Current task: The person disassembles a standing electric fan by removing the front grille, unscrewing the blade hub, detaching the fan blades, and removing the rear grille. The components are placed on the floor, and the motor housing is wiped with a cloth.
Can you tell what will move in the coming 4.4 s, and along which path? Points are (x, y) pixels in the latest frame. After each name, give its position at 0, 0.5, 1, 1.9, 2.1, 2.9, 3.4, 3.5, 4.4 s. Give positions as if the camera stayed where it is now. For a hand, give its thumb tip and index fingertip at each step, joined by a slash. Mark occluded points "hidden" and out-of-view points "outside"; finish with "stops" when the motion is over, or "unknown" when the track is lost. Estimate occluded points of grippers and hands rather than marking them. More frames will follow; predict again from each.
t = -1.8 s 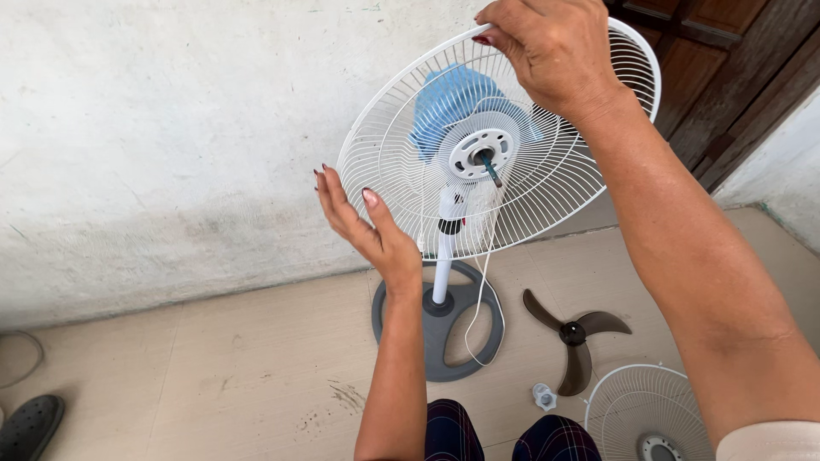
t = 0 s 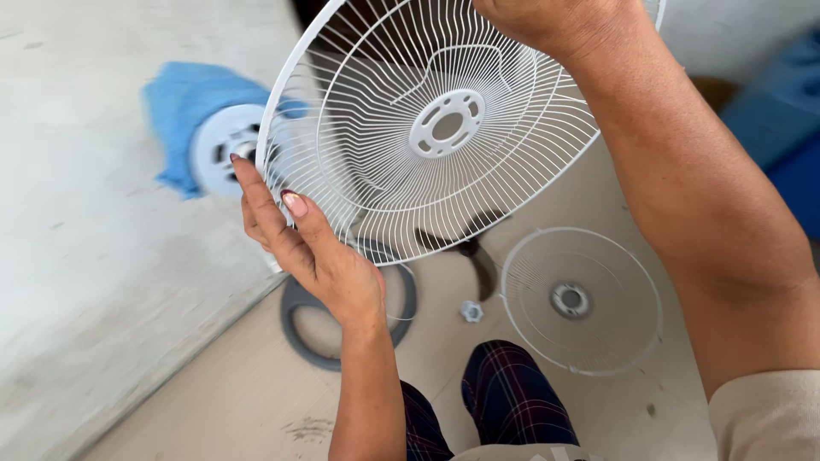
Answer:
white rear fan grille: (448, 118) (612, 133) (690, 203) (700, 337) (714, 349) (723, 425) (710, 425) (706, 424) (700, 427)
left hand: (293, 197)/(245, 166) (509, 118)/(472, 87) (623, 147)/(601, 117) (723, 276)/(717, 252) (739, 317)/(740, 289) (731, 428)/(740, 402) (710, 421)/(717, 399) (707, 417)/(715, 395) (699, 395)/(702, 367)

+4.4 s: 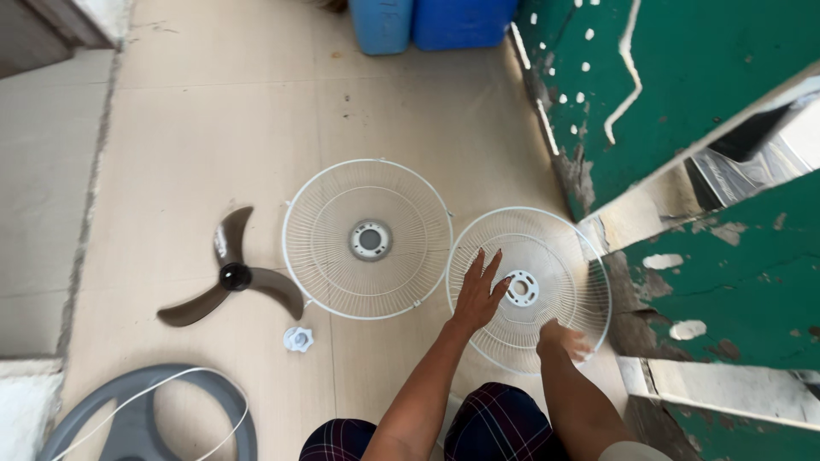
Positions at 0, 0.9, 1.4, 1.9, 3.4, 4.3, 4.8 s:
left hand: (514, 278)/(501, 247) (363, 267)/(331, 244) outside outside unknown
right hand: (554, 309)/(593, 331) (367, 236)/(394, 210) (53, 347)/(69, 279) unknown

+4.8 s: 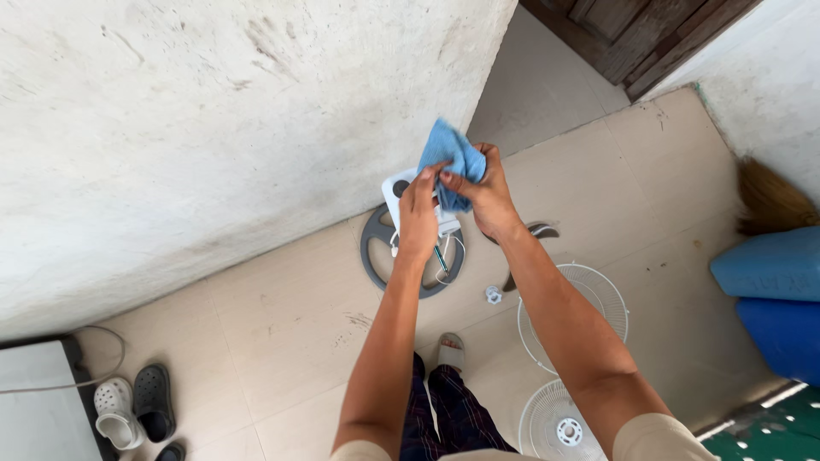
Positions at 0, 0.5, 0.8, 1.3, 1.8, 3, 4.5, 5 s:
blue cloth: (451, 160) (422, 197) (423, 201) (426, 201) (455, 214) (541, 200) (512, 180) (473, 184)
white power cord: (459, 256) (459, 256) (459, 256) (459, 256) hidden (507, 257) (506, 205) (515, 174)
left hand: (426, 169)/(448, 164) (413, 226)/(410, 212) (401, 220)/(400, 215) (406, 219)/(401, 219) (453, 220)/(444, 222) (542, 216)/(541, 216) (500, 203)/(484, 187) (500, 198)/(482, 171)
right hand: (447, 175)/(465, 151) (437, 211)/(417, 175) (435, 218)/(418, 182) (432, 222)/(421, 183) (453, 218)/(444, 201) (560, 199)/(543, 195) (516, 183)/(519, 168) (477, 185)/(477, 163)

